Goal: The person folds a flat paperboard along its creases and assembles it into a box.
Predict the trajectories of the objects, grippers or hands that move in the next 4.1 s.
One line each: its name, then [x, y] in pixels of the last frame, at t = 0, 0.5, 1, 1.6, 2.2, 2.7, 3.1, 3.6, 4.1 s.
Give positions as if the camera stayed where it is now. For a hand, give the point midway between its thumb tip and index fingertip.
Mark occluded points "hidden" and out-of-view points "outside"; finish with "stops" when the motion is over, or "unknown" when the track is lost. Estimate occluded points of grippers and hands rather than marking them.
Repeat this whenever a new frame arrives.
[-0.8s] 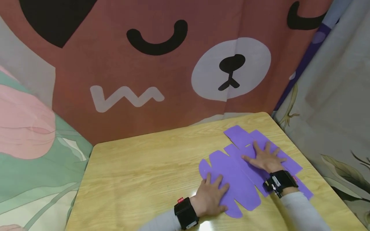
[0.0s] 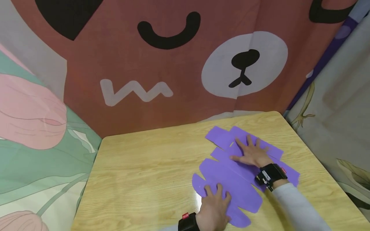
purple paperboard box blank: [240, 175] [232, 173] [222, 173] [213, 172] [207, 171] [206, 170] stops
left hand: [232, 207] [228, 210] [232, 204] [227, 197] [224, 196] [222, 195] unknown
right hand: [236, 148] [222, 149] [209, 153] [199, 156] [196, 152] [200, 146] [200, 145] [200, 141] [201, 139]

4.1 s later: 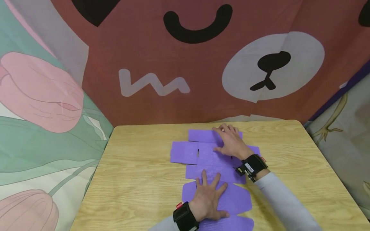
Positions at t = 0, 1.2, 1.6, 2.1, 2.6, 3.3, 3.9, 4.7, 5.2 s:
purple paperboard box blank: [216, 175] [217, 175] [218, 176] [215, 178] [215, 178] [215, 177] [216, 186] stops
left hand: [231, 201] [231, 200] [231, 201] [232, 199] [233, 200] [231, 199] [197, 169] [197, 168] [200, 168]
right hand: [214, 140] [216, 142] [216, 150] [214, 161] [213, 161] [210, 163] stops

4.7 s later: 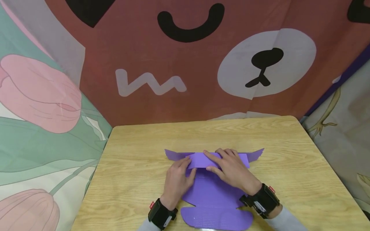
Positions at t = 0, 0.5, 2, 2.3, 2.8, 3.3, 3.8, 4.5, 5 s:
purple paperboard box blank: [214, 181] [214, 181] [214, 181] [214, 181] [214, 182] [214, 185] [216, 189] stops
left hand: [194, 165] [197, 165] [185, 162] [188, 162] [192, 161] [195, 162] [199, 163] [199, 164] [182, 156]
right hand: [207, 161] [207, 161] [208, 159] [206, 162] [206, 162] [202, 162] stops

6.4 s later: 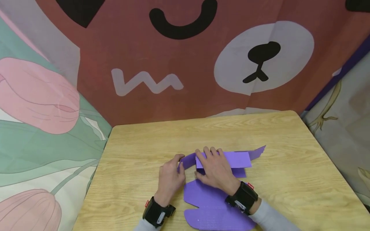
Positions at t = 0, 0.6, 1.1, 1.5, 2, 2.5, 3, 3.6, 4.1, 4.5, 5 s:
purple paperboard box blank: [215, 189] [216, 189] [217, 188] [219, 185] [219, 184] [218, 183] [218, 183] [218, 182] [217, 183] stops
left hand: [185, 160] [197, 165] [202, 170] [206, 165] [206, 164] [206, 163] [200, 161] [199, 161] [197, 162] [195, 157] [216, 159]
right hand: [198, 162] [199, 162] [200, 160] [201, 160] [203, 161] [203, 161] [208, 160] [207, 160] [207, 160] [226, 159] [230, 164]

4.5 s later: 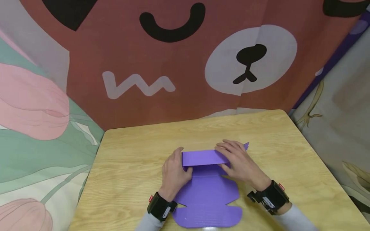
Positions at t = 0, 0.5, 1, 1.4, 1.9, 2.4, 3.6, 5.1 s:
left hand: [189, 158] [209, 159] stops
right hand: [219, 158] [223, 162] [222, 163] [221, 163] [226, 164] [224, 163] [223, 164] [229, 168]

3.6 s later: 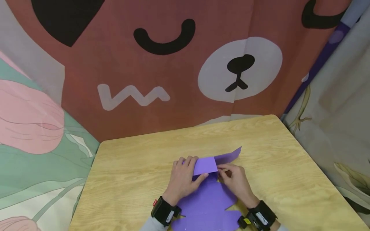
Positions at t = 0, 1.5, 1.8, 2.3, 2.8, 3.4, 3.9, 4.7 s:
right hand: [220, 170] [225, 173] [218, 178] [217, 179] [210, 170] [210, 167] [214, 169] [213, 165]

